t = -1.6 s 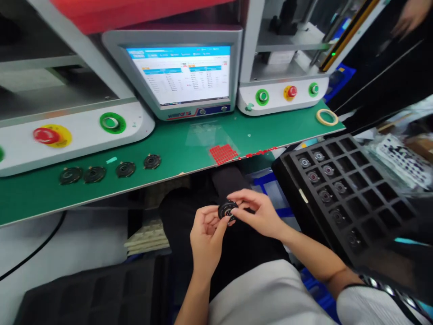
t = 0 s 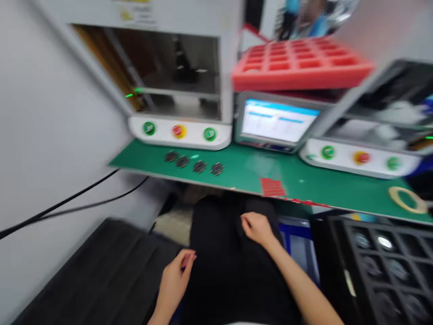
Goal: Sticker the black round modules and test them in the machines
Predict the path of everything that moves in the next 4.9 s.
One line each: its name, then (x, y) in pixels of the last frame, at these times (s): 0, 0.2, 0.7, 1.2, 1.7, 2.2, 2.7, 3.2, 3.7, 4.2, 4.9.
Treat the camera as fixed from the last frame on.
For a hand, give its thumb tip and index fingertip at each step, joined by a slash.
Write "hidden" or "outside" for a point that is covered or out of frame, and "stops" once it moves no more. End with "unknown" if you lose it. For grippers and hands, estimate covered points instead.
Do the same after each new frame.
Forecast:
left hand: (197, 253)/(199, 255) (239, 223)/(241, 223) (269, 206)/(276, 193) (266, 204)/(276, 193) (266, 205)/(275, 193) (267, 206)/(275, 193) (267, 206)/(276, 193) (266, 206)/(276, 193) (264, 204)/(272, 194) (171, 277)/(174, 277) outside
right hand: (239, 222)/(240, 220) (251, 214)/(251, 210) (268, 178)/(269, 173) (266, 178)/(267, 172) (268, 179)/(269, 173) (268, 181)/(269, 174) (268, 181)/(269, 175) (267, 176)/(268, 172) (267, 195)/(272, 198) (255, 226)/(260, 217) (258, 226)/(266, 211)

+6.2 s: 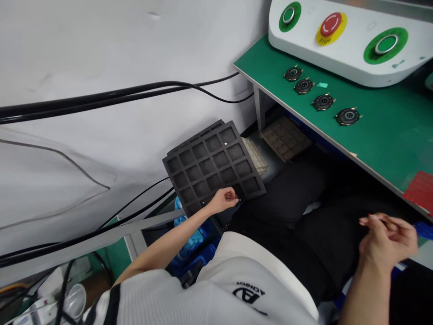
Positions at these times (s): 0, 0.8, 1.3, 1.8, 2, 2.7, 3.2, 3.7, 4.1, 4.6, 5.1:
black round module: hidden hidden (271, 208) (374, 299) (382, 308) (404, 313) (415, 266) (399, 237) (403, 242) (426, 265) (430, 269)
small red sticker: (362, 220) (361, 218) (348, 219) (351, 260) (354, 294) (352, 249) (351, 223) (353, 219) (367, 235) (374, 241) (381, 247)
left hand: (241, 200)/(234, 199) (247, 203)/(241, 198) (263, 209)/(273, 189) (324, 275)/(370, 261) (329, 278)/(378, 270) (333, 272)/(383, 272) (342, 225)/(365, 236) (358, 226)/(356, 229) (363, 239)/(371, 242) (378, 261)/(392, 254) (389, 251)/(386, 265)
right hand: (366, 216)/(389, 220) (361, 211)/(387, 218) (354, 216)/(374, 223) (351, 288)/(388, 299) (354, 291)/(389, 301) (358, 282)/(384, 294) (421, 280)/outside (378, 245)/(391, 245) (364, 237)/(371, 220) (375, 250)/(381, 240) (351, 256)/(418, 258)

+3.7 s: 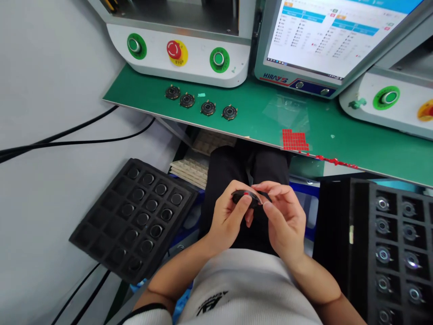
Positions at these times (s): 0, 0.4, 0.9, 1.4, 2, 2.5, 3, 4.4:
black round module: (246, 199) (254, 201) (269, 207) (267, 210) (266, 208) (268, 202) (261, 128) hidden
small red sticker: (247, 193) (259, 199) (263, 200) (267, 201) hidden hidden hidden hidden
left hand: (249, 197)/(255, 198) (258, 203)/(265, 201) (271, 212)/(277, 200) (268, 203)/(274, 212) (267, 194)/(269, 198) (272, 200)/(269, 202) (268, 125)/(265, 121) (286, 137)/(286, 123)
right hand: (265, 202)/(270, 197) (258, 201)/(254, 188) (269, 205)/(264, 197) (261, 220)/(278, 197) (249, 228)/(278, 213) (257, 221)/(266, 225) (305, 131)/(300, 128) (293, 130)/(289, 119)

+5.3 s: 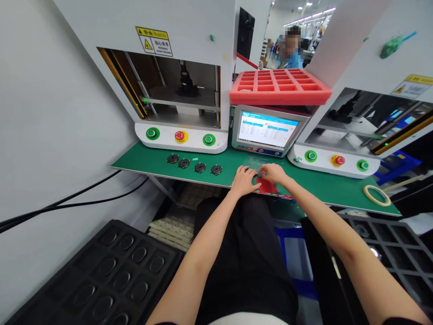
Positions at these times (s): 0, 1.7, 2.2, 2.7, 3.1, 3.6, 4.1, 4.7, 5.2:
black round module: hidden hidden hidden (210, 219) (244, 234) (247, 236) (247, 234) (237, 224) (238, 231)
small red sticker: hidden hidden hidden hidden (250, 238) (250, 237) (242, 228) (234, 218) (238, 223)
right hand: (259, 176)/(260, 172) (245, 216)/(249, 215) (250, 219)/(250, 213) (247, 216)/(254, 214) (248, 236)/(259, 231) (248, 236)/(261, 233) (248, 235)/(262, 233) (262, 226)/(268, 227) (258, 229)/(262, 229)

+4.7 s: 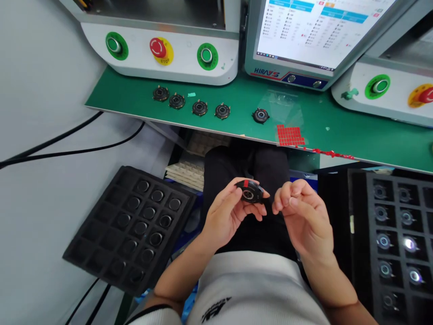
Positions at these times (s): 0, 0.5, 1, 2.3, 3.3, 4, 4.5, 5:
black round module: (249, 191) (251, 199) (254, 202) (268, 200) (272, 230) (266, 225) (253, 200) (240, 175)
small red sticker: (246, 183) (250, 190) (256, 194) hidden hidden hidden hidden hidden
left hand: (243, 186)/(257, 187) (252, 191)/(261, 197) (257, 197)/(262, 196) (270, 204)/(280, 194) (269, 206)/(283, 227) (268, 207)/(274, 212) unknown
right hand: (288, 198)/(296, 200) (280, 199)/(287, 203) (267, 201)/(266, 191) (272, 196)/(265, 193) (266, 258)/(301, 223) (255, 254)/(281, 237) unknown

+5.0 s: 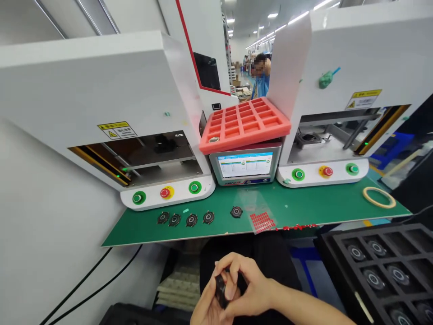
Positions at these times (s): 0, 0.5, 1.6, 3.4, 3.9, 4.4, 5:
black round module: (236, 212) (239, 216) (241, 196) (246, 202) stops
black round module: (222, 291) (290, 244) (278, 208) (266, 198) stops
black round module: hidden hidden (175, 158) hidden hidden (189, 164) (238, 214)
black round module: (309, 137) (309, 137) (309, 137) hidden (309, 134) (309, 130) (287, 206)
left hand: (225, 276)/(227, 277) (253, 221)/(252, 215) (247, 201)/(246, 197) unknown
right hand: outside/(238, 291) (287, 253)/(303, 247) (272, 213)/(277, 207) (310, 186)/(316, 185) (308, 133)/(310, 131) (308, 129)/(310, 127) (286, 210)/(285, 206)

